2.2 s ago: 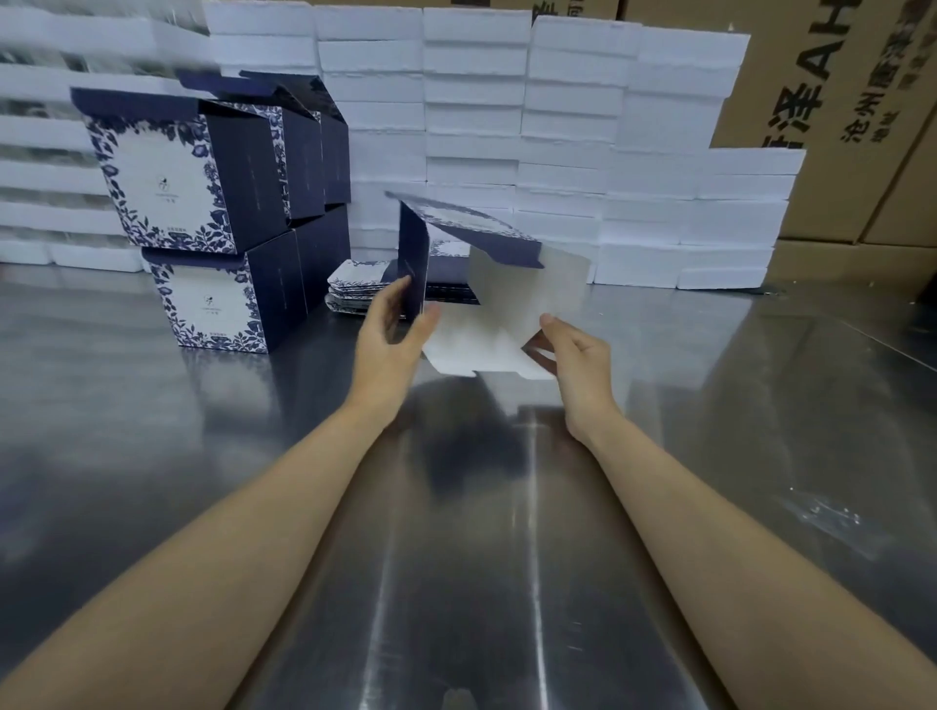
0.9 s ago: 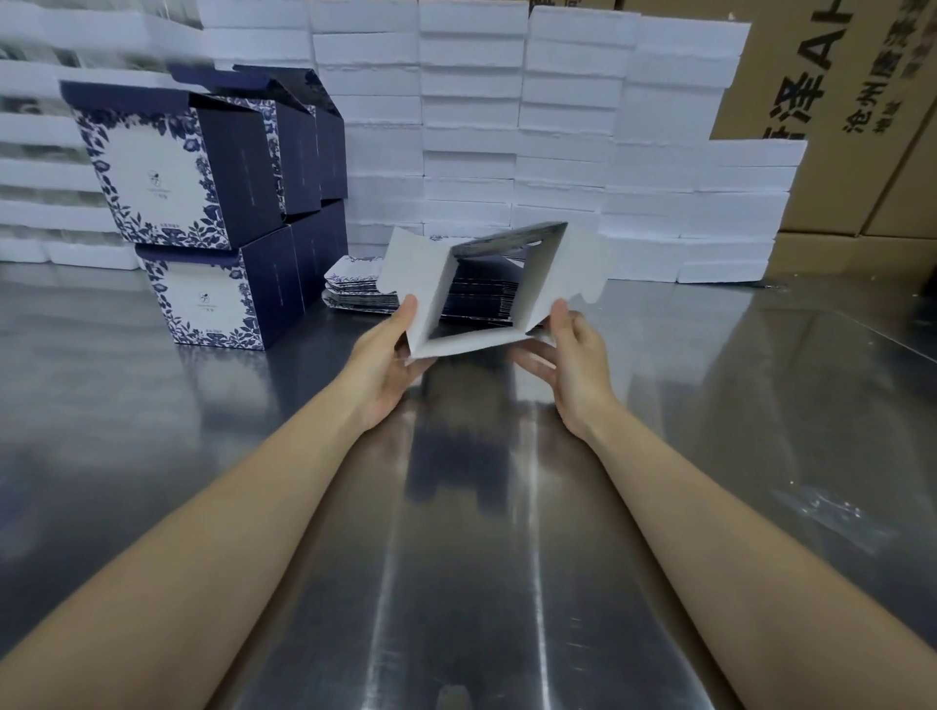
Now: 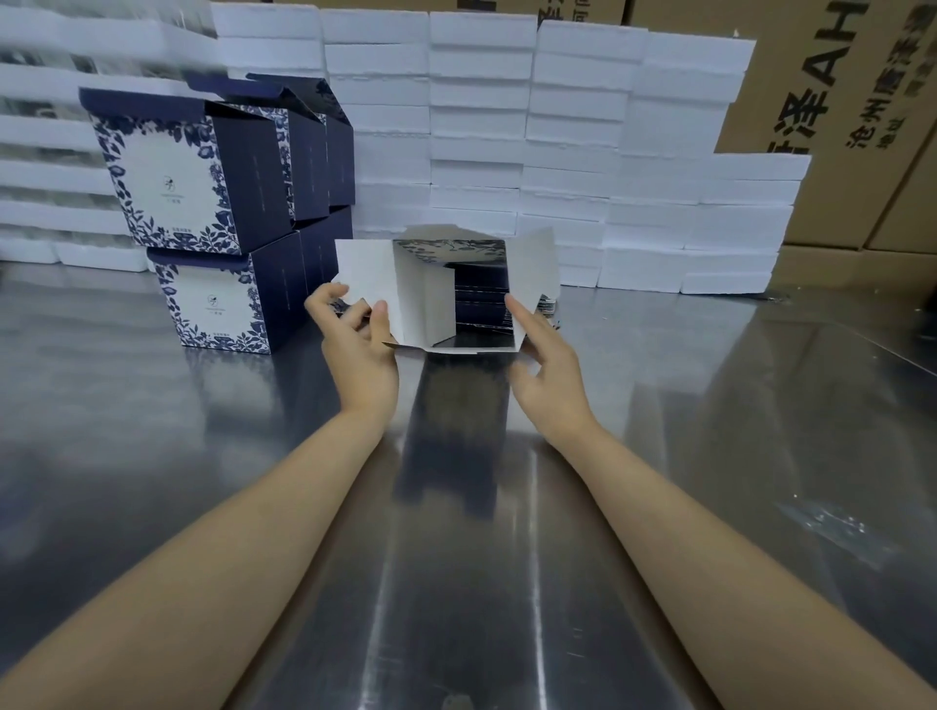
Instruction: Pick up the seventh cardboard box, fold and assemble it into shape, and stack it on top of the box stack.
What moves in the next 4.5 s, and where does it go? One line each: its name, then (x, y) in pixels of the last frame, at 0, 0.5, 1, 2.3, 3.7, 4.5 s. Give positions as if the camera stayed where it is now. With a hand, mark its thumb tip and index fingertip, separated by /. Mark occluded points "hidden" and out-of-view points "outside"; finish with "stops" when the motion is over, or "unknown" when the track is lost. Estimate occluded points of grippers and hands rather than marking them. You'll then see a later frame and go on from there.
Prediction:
navy floral cardboard box: (457, 291) (495, 301) (482, 304) (467, 319) (467, 331) (481, 330)
left hand: (377, 307)/(360, 294) (441, 325)/(444, 300) (436, 321)/(402, 264) (427, 307)/(436, 280) (447, 331)/(431, 291) (459, 357)/(442, 293)
right hand: (512, 361)/(505, 301) (534, 324)/(564, 286) (520, 333)/(551, 277) (523, 353)/(510, 274) (506, 349)/(510, 284) (483, 356)/(516, 290)

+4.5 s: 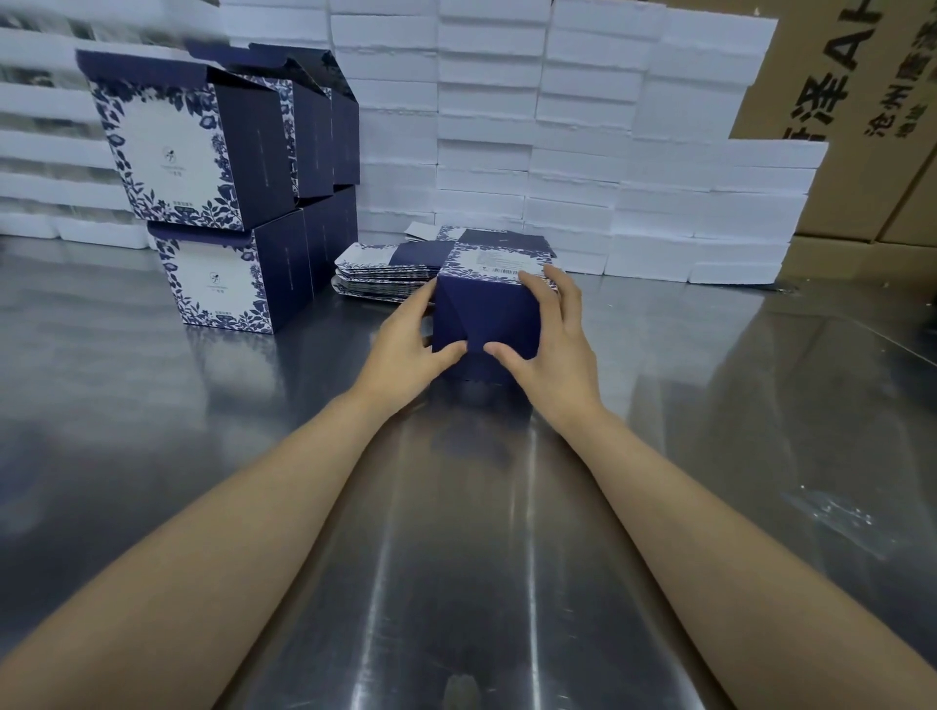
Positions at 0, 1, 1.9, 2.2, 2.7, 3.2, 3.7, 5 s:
navy floral cardboard box: (488, 313) (506, 319) (513, 284) (508, 304) (494, 303) (494, 297) (512, 289) (483, 301)
left hand: (465, 340)/(449, 274) (469, 345)/(462, 279) (450, 316)/(449, 273) (410, 317)/(436, 313) (432, 295)/(424, 270) (446, 268)/(446, 287) (489, 329)/(456, 275) (434, 316)/(396, 278)
right hand: (489, 340)/(524, 273) (518, 327)/(544, 285) (587, 306)/(576, 278) (575, 343)/(564, 306) (546, 332)/(549, 289) (578, 285)/(559, 282) (568, 290)/(561, 287) (571, 319)/(568, 315)

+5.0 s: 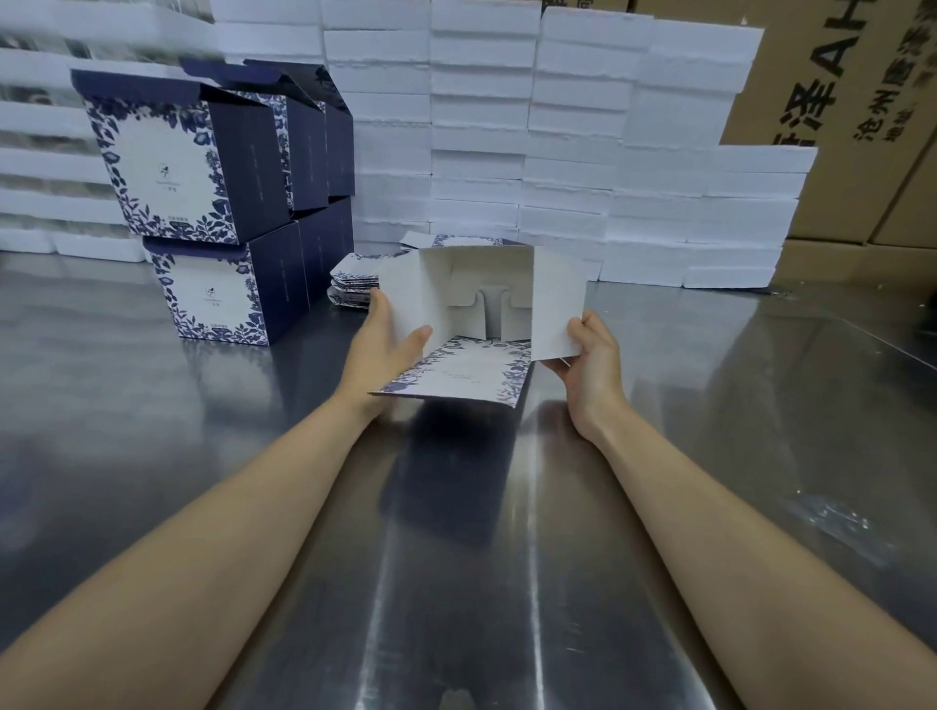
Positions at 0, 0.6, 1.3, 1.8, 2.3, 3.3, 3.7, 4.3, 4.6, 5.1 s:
navy floral cardboard box: (477, 310) (488, 312) (479, 309) (557, 335) (603, 354) (495, 313) (516, 245) (486, 331) (490, 330) (468, 354)
left hand: (429, 326)/(391, 288) (429, 333)/(449, 289) (418, 323)/(435, 337) (475, 339)/(484, 293) (509, 355)/(526, 318) (436, 322)/(451, 295) (399, 294)/(401, 270) (400, 298)/(373, 254) (374, 286)/(402, 287) (418, 275)/(420, 294)
right hand: (565, 326)/(561, 323) (586, 324)/(587, 293) (530, 321)/(539, 289) (524, 325)/(516, 342) (548, 318)/(535, 332) (552, 260)/(547, 237) (596, 273)/(601, 291) (563, 244)/(564, 272) (557, 269)/(545, 282) (524, 280)/(514, 284)

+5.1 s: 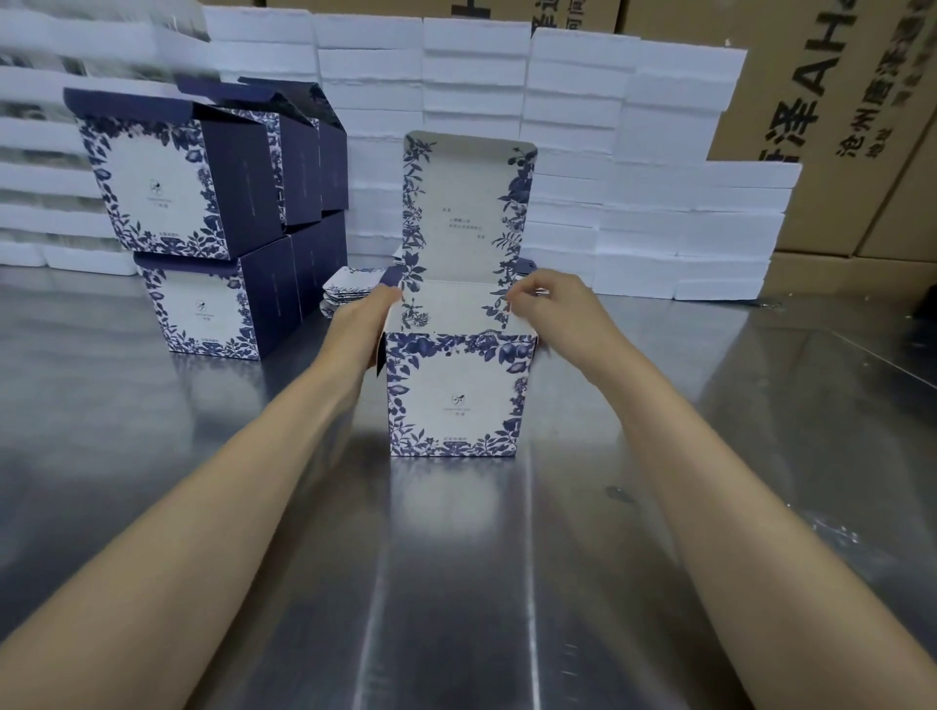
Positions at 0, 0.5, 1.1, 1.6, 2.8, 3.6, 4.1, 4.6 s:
navy floral cardboard box: (458, 369) (459, 369) (469, 361) (471, 362) (478, 364) (465, 370) (461, 375) (489, 349)
left hand: (409, 290)/(410, 309) (404, 301)/(376, 319) (432, 301)/(431, 327) (416, 296)/(408, 277) (368, 288)/(381, 286) (406, 302)/(403, 300) (390, 316)/(408, 288) (417, 269)/(418, 240)
right hand: (514, 295)/(504, 299) (520, 301)/(519, 297) (533, 305)/(528, 302) (520, 316)/(535, 256) (520, 272)/(543, 272) (537, 294)/(529, 261) (539, 300)/(524, 296) (561, 264)/(546, 272)

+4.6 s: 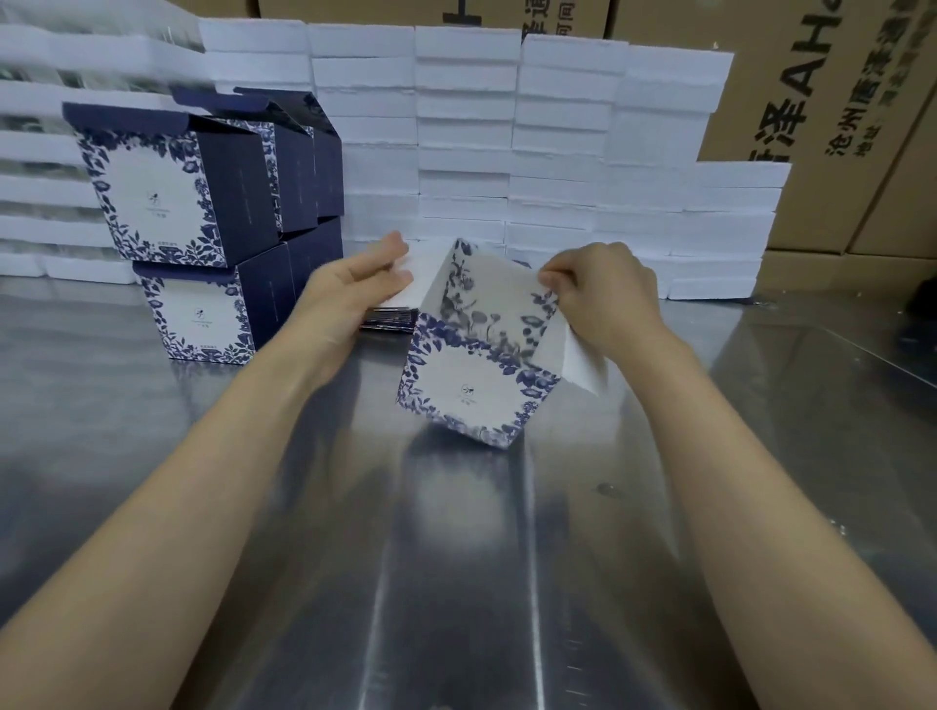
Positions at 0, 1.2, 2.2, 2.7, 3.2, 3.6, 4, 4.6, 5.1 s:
navy floral cardboard box: (483, 351) (457, 358) (467, 351) (463, 361) (466, 359) (465, 375) (464, 375) (465, 371) (469, 352)
left hand: (411, 274)/(411, 246) (450, 270)/(448, 275) (405, 279)/(411, 251) (424, 291)/(424, 328) (402, 294)/(416, 289) (427, 297)/(440, 307) (419, 307)/(408, 268) (382, 278)/(419, 274) (432, 305)/(442, 287)
right hand: (552, 266)/(537, 274) (466, 269)/(463, 272) (553, 239)/(537, 253) (500, 312)/(466, 290) (507, 306)/(508, 280) (505, 317)/(503, 280) (500, 317)/(504, 267) (504, 303)/(498, 300) (488, 316)/(495, 299)

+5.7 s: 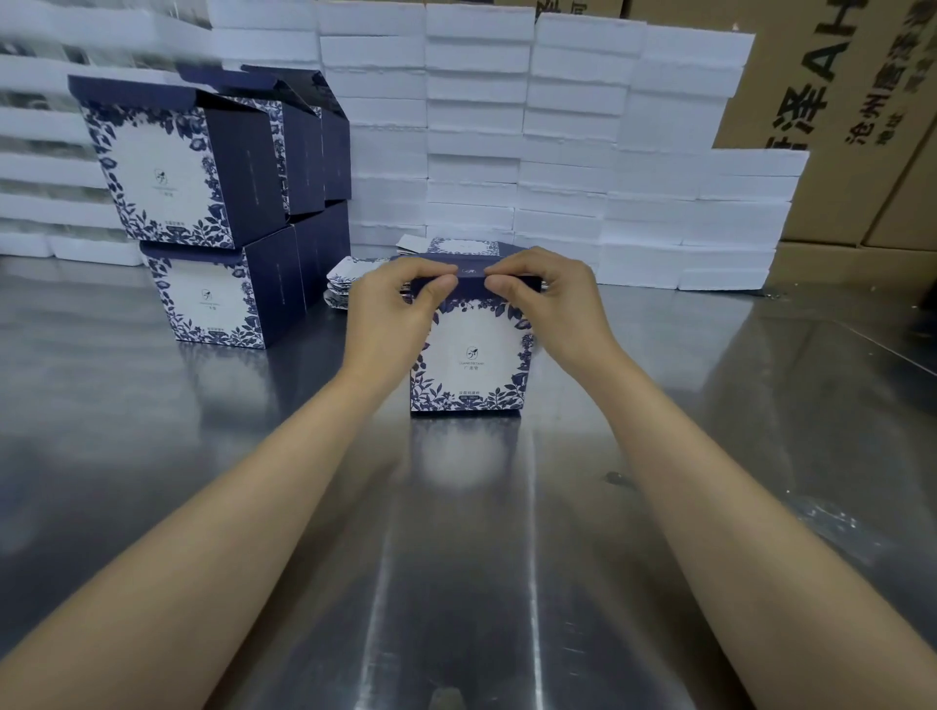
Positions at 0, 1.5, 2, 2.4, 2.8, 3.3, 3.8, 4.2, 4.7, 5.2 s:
navy floral cardboard box: (470, 338) (447, 347) (451, 341) (467, 297) (463, 326) (451, 299) (477, 291) (503, 324) (621, 315) (623, 296)
left hand: (446, 275)/(455, 269) (449, 260)/(453, 262) (402, 278)/(426, 254) (433, 308)/(403, 223) (448, 324)/(435, 293) (412, 323)/(408, 289) (445, 317)/(418, 274) (475, 352)/(451, 278) (483, 386)/(497, 361) (480, 382)/(494, 390)
right hand: (489, 278)/(485, 276) (481, 263)/(474, 268) (493, 272)/(487, 282) (510, 294)/(540, 206) (487, 322)/(486, 289) (498, 328)/(502, 300) (505, 317)/(508, 321) (536, 327)/(515, 281) (560, 318)/(588, 272) (603, 290)/(623, 244)

